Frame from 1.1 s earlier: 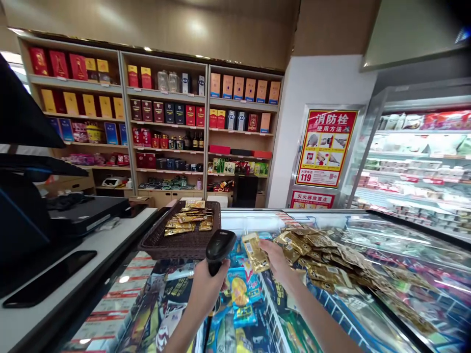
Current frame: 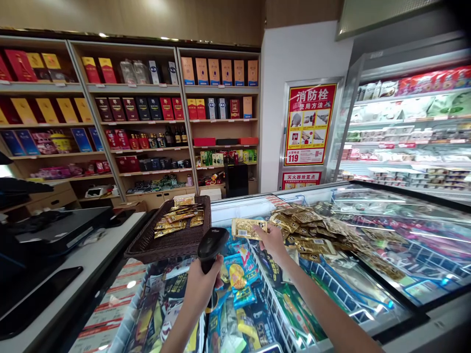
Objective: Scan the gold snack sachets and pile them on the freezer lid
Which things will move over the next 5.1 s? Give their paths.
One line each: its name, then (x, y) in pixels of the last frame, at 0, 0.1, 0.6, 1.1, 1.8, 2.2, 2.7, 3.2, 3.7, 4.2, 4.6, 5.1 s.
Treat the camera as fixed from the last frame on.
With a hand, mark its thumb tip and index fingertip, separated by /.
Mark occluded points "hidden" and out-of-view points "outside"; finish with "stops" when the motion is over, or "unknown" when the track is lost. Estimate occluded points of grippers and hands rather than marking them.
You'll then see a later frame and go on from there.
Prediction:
black handheld barcode scanner: (212, 247) (213, 247) (217, 250) (217, 249) (218, 249) (217, 249) (209, 246) (178, 241) (182, 244) (186, 243) (211, 247) (228, 256)
gold snack sachet: (249, 228) (248, 226) (248, 219) (248, 218) (270, 217) (288, 219) hidden hidden hidden hidden hidden hidden
gold snack sachet: hidden hidden hidden hidden hidden hidden hidden hidden (193, 221) (212, 215) (240, 222) (246, 223)
left hand: (224, 256)/(218, 271) (226, 257)/(220, 270) (230, 259)/(223, 272) (230, 261)/(223, 271) (230, 259)/(225, 268) (230, 258)/(223, 271) (222, 254)/(218, 264) (196, 245)/(191, 254) (194, 247)/(192, 255) (201, 246)/(197, 257) (226, 258)/(219, 266) (242, 268)/(235, 281)
right hand: (253, 225)/(258, 235) (253, 225)/(257, 232) (255, 224)/(260, 229) (255, 224)/(260, 229) (273, 219)/(279, 223) (287, 221)/(294, 220) (272, 226)/(272, 224) (198, 217)/(197, 214) (199, 219)/(199, 220) (218, 208)/(219, 211) (245, 220)/(250, 224) (253, 222)/(255, 226)

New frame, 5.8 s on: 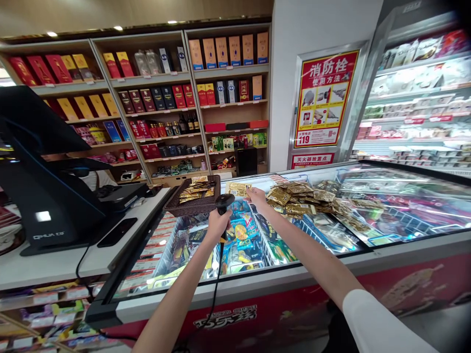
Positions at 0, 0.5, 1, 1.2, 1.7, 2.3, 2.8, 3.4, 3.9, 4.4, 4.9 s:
black handheld barcode scanner: (224, 203) (223, 204) (222, 203) (217, 203) (203, 194) (190, 198) (194, 195) (207, 204) (213, 208) (221, 208) (219, 209)
gold snack sachet: (239, 189) (266, 183) hidden hidden hidden hidden hidden hidden hidden hidden hidden
gold snack sachet: hidden hidden hidden hidden hidden (187, 199) (219, 191) (238, 196) (246, 194) (243, 192) (243, 192)
left hand: (233, 212)/(229, 219) (232, 212)/(228, 220) (230, 212)/(226, 217) (227, 211)/(223, 215) (210, 200)/(207, 206) (198, 202)/(196, 207) (204, 201)/(201, 209) (217, 211)/(212, 219) (224, 214)/(219, 222) (230, 215)/(225, 224) (229, 216)/(224, 224)
right hand: (244, 188)/(247, 191) (271, 183)/(270, 185) (264, 188)/(264, 187) (248, 185)/(248, 184) (194, 195)/(193, 195) (182, 196)/(186, 198) (215, 185)/(216, 188) (241, 192)/(246, 191) (251, 195)/(254, 197) (246, 192)/(251, 194) (246, 193)/(248, 194)

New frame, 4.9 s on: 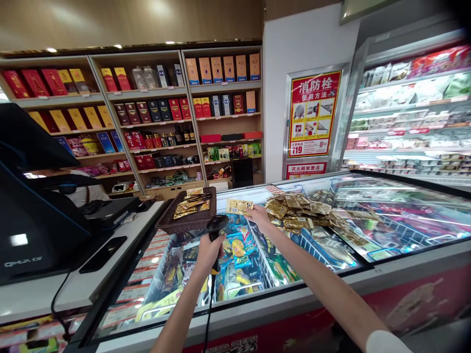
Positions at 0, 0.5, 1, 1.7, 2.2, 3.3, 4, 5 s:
black handheld barcode scanner: (216, 227) (215, 225) (210, 225) (185, 225) (184, 228) (216, 232) (216, 233) (212, 235)
gold snack sachet: (240, 207) (264, 206) hidden hidden hidden hidden hidden hidden
gold snack sachet: hidden hidden hidden hidden (199, 205) (247, 221) (236, 210) (262, 207)
left hand: (226, 235)/(222, 244) (226, 233)/(221, 241) (220, 233)/(215, 243) (195, 229)/(192, 237) (192, 229)/(191, 237) (227, 240)/(222, 247) (226, 240)/(223, 246) (223, 243)/(219, 250)
right hand: (243, 208)/(246, 209) (267, 205)/(272, 206) (279, 208)/(286, 202) (203, 212)/(204, 205) (205, 208)/(207, 209) (245, 216)/(248, 214) (243, 210)/(247, 215) (265, 205)/(268, 207)

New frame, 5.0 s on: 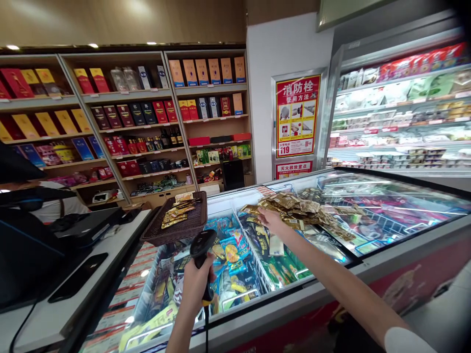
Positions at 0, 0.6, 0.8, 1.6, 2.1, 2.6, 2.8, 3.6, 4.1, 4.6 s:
black handheld barcode scanner: (202, 246) (196, 248) (188, 252) (178, 251) (173, 251) (195, 249) (209, 249) (215, 245) (213, 248) (209, 246)
gold snack sachet: hidden hidden hidden (182, 214) (193, 205) (222, 214) (232, 214) (236, 218) (238, 220) hidden
left hand: (214, 254)/(211, 262) (208, 257)/(204, 264) (201, 260)/(198, 267) unknown
right hand: (257, 209)/(260, 211) (260, 215)/(260, 215) (246, 211)/(246, 211) (190, 216)/(188, 217) (191, 212)/(195, 210) (229, 216)/(232, 221) (240, 216)/(241, 223) (245, 219)/(245, 223) (246, 222)/(248, 227) unknown

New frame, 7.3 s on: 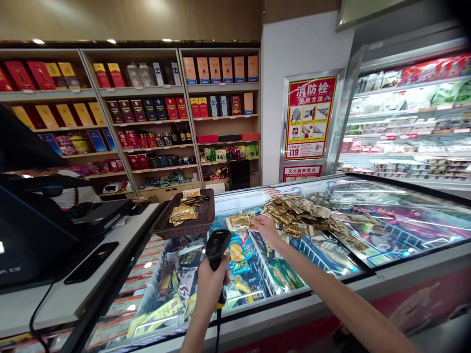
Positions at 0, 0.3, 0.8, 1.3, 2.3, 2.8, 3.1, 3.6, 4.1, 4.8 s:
black handheld barcode scanner: (217, 247) (221, 245) (221, 247) (219, 250) (194, 258) (189, 264) (186, 268) (181, 275) (199, 266) (215, 249)
gold snack sachet: (241, 222) (243, 215) (242, 214) (248, 232) hidden hidden hidden hidden hidden hidden
gold snack sachet: hidden hidden hidden hidden hidden (186, 222) (189, 216) (210, 201) (239, 235) (246, 218)
left hand: (229, 255)/(226, 262) (233, 255)/(228, 262) (235, 257)/(230, 265) (232, 258)/(227, 267) (209, 264)/(207, 271) unknown
right hand: (249, 219)/(253, 222) (250, 215)/(255, 219) (250, 214)/(256, 218) (255, 225)/(261, 229) (212, 219)/(211, 223) (188, 227)/(190, 220) (194, 219)/(196, 219) (212, 203)/(215, 202) (243, 240)/(241, 241) (253, 223)/(256, 224)

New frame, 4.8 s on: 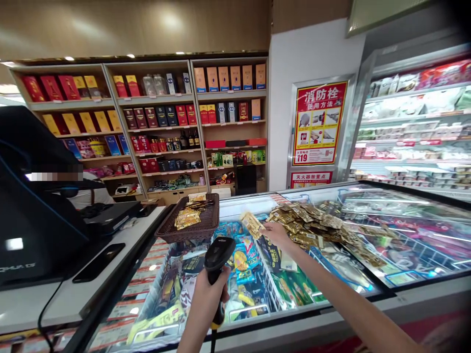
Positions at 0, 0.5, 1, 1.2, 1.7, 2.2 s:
black handheld barcode scanner: (219, 256) (224, 248) (225, 246) (225, 246) (222, 252) (216, 251)
gold snack sachet: (252, 225) (248, 218) (249, 220) (248, 222) (265, 218) hidden
left hand: (232, 266)/(227, 275) (236, 257)/(231, 268) (236, 257)/(232, 266) (237, 258)/(232, 269) (235, 262)/(230, 269) (230, 262)/(225, 270)
right hand: (259, 230)/(262, 231) (258, 215)/(261, 219) (259, 216)/(260, 219) (258, 218)/(260, 220) (276, 215)/(278, 214) unknown

